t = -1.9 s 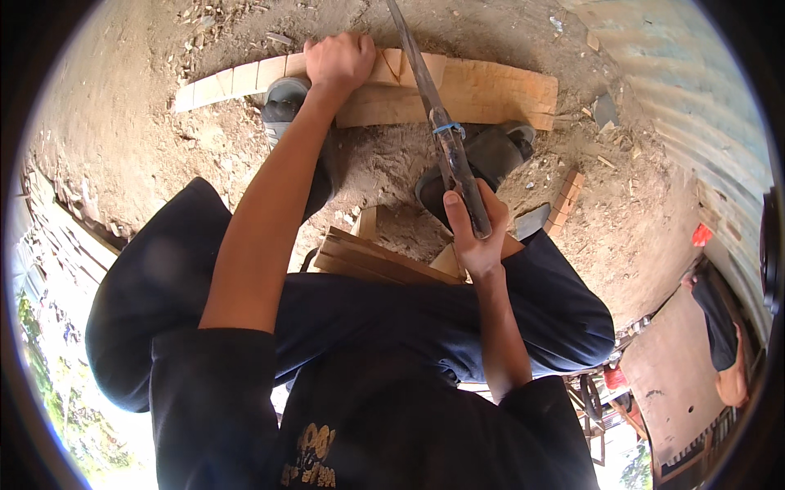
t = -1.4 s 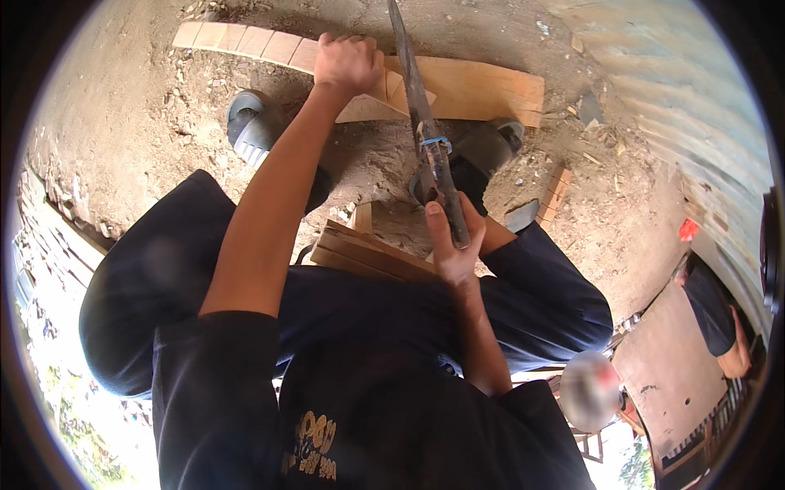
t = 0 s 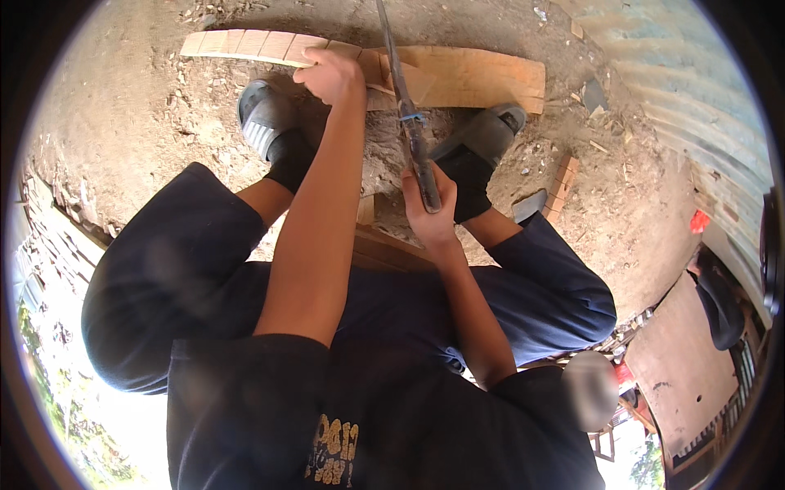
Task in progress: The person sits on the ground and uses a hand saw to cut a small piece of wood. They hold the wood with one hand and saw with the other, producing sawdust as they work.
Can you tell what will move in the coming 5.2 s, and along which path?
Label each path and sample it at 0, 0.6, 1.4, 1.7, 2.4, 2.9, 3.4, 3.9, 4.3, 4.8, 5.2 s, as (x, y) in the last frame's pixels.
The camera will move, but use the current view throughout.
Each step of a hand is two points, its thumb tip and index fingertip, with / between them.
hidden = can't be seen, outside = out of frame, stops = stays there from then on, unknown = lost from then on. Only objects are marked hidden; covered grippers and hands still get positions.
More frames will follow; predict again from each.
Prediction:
hand saw with blue tie: (407, 110) (406, 115) (410, 115) (410, 126) (404, 144) (405, 164) (399, 149) (403, 154) (398, 153) (412, 191) (412, 182)
left hand: (304, 50)/(303, 76) (287, 42)/(277, 70) (306, 38)/(273, 72) (307, 40)/(276, 72) (309, 39)/(277, 74) (324, 39)/(276, 73) stops
right hand: (404, 172)/(408, 183) (405, 179)/(409, 188) (408, 176)/(411, 186) (410, 191)/(413, 200) (397, 203)/(404, 212) (402, 237)/(409, 242) (398, 236)/(404, 237) (398, 227)/(404, 227) (398, 225)/(402, 221) (412, 250)/(415, 250) (411, 242)/(415, 240)

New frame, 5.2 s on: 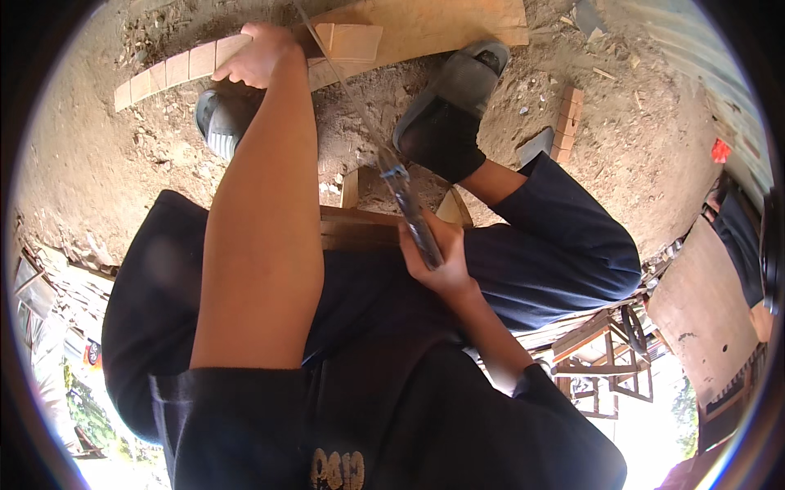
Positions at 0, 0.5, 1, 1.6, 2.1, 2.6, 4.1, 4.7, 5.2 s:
hand saw with blue tie: (385, 157) (368, 136) (357, 122) (366, 115) (358, 122) (384, 138) (436, 140) (394, 117) (388, 139)
narrow wood piece with marked lines: (245, 51) (247, 53) (244, 51) (250, 45) (245, 38) (265, 26) (283, 41) (277, 40) (277, 38)
left hand: (256, 31)/(219, 78) (248, 34)/(212, 83) (248, 31)/(218, 79) (254, 28)/(215, 81) (241, 23)/(224, 69) (263, 16)/(244, 44) (334, 51)/(326, 16) (330, 45)/(325, 17) (334, 43)/(330, 13)
right hand: (396, 222)/(401, 219) (382, 202)/(386, 202) (370, 191)/(376, 195) (380, 186)/(391, 196) (372, 197)/(378, 191) (381, 208)/(390, 205) (428, 230)/(433, 235) (403, 191)/(410, 197) (393, 219)/(403, 228)

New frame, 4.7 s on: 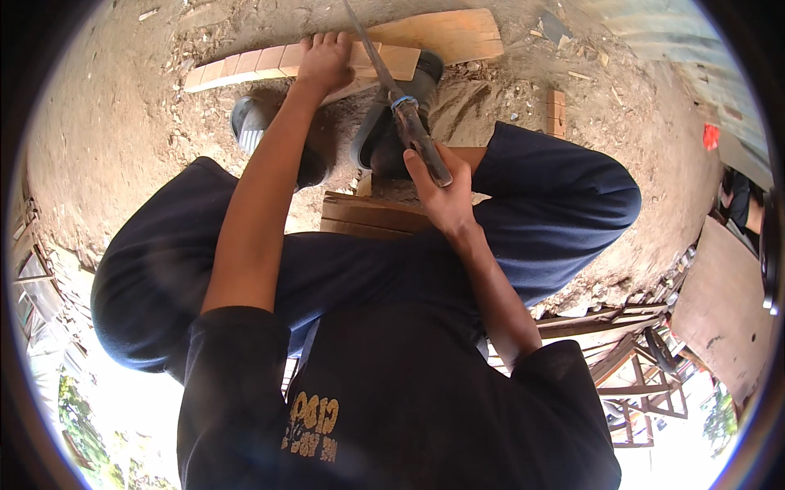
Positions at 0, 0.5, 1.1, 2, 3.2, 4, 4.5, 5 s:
hand saw with blue tie: (397, 94) (393, 104) (440, 197) (448, 207) (427, 177) (424, 163) (444, 210) (426, 157)
left hand: (345, 68)/(341, 44) (349, 66)/(345, 42) (338, 65)/(345, 33) (343, 67)/(343, 37) (340, 68)/(338, 42) (333, 69)/(333, 39) stops
right hand: (409, 154)/(415, 166) (401, 172)/(410, 184) (446, 265)/(449, 265) (462, 281)/(467, 290) (440, 259)/(446, 266) (431, 244)/(435, 243) (450, 281)/(457, 282) (431, 248)/(437, 245)

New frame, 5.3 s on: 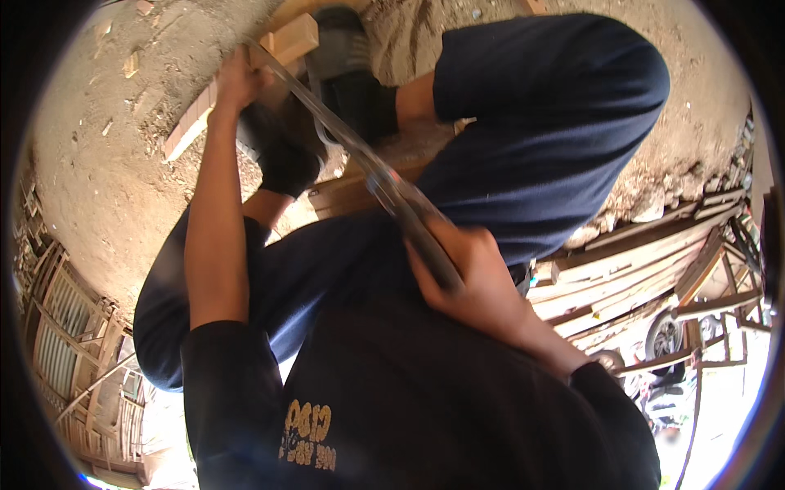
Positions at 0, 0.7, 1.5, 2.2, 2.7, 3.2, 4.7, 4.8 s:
hand saw with blue tie: (370, 165) (380, 172) (363, 162) (357, 152) (338, 128) (298, 88) (305, 89) (330, 113)
right hand: (406, 239)/(409, 231) (411, 241)/(419, 235) (391, 229)/(394, 217) (388, 227)/(395, 226) (376, 204)/(384, 203) (341, 173)/(351, 169) (343, 157)/(354, 160) (367, 189)/(380, 192)

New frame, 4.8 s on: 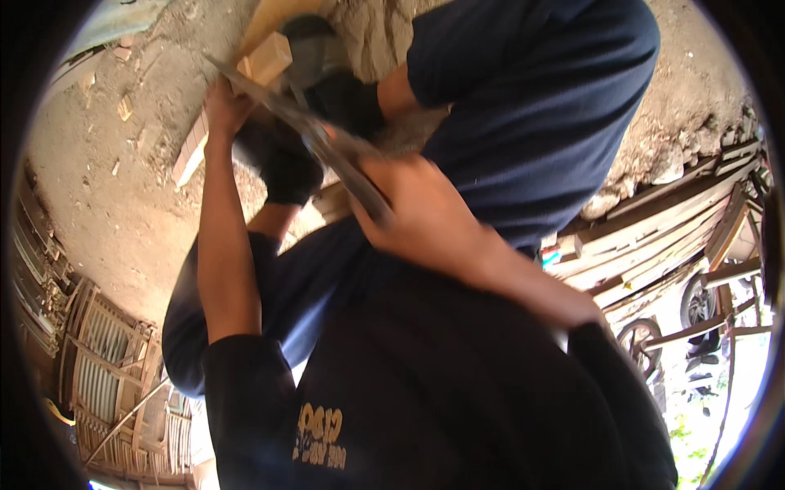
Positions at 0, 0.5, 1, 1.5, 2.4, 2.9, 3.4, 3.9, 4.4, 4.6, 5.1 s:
hand saw with blue tie: (304, 126) (342, 160) (307, 135) (353, 176) (334, 151) (342, 149) (385, 185) (317, 130) (288, 134) (293, 128) (295, 134)
left hand: (253, 93)/(232, 76) (252, 93)/(231, 75) (260, 87)/(235, 67) (260, 77)/(239, 58) (265, 77)/(243, 55) (262, 80)/(240, 60) (260, 79)/(238, 58) (262, 79)/(239, 59) (261, 77)/(240, 64) (264, 79)/(239, 62) (257, 84)/(237, 67)
right hand: (354, 193)/(368, 193) (379, 220)/(390, 220) (375, 215)/(384, 213) (402, 250)/(415, 255) (401, 227)/(410, 231) (408, 222)/(416, 226) (422, 245)/(429, 247) (387, 204)/(396, 205) (342, 183)/(359, 186) (348, 183)/(364, 186) (349, 197)/(361, 195)

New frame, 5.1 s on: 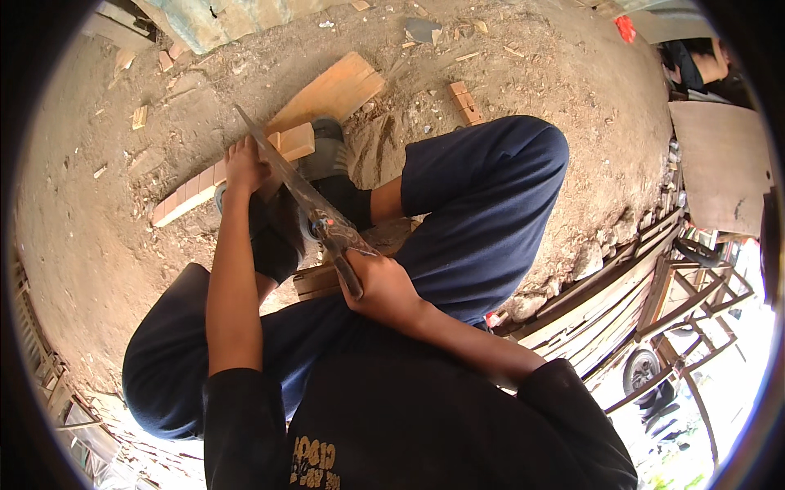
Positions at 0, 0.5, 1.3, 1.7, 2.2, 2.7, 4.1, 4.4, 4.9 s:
hand saw with blue tie: (312, 208) (309, 214) (322, 194) (352, 148) (360, 146) (353, 156) (350, 163) (340, 186) (323, 190)
left hand: (262, 164)/(252, 140) (265, 165)/(253, 140) (271, 165)/(257, 144) (271, 167)/(256, 138) (270, 145)/(261, 148) (260, 141)/(257, 146) (269, 175)/(254, 143) (272, 168)/(255, 146) (268, 159)/(259, 141)
right hand: (342, 271)/(352, 271) (340, 296)/(343, 284) (359, 261)/(371, 260) (389, 207)/(392, 224) (377, 195)/(373, 210) (363, 201)/(361, 215) (366, 210)/(370, 223) (373, 237)/(380, 243) (357, 237)/(365, 243)

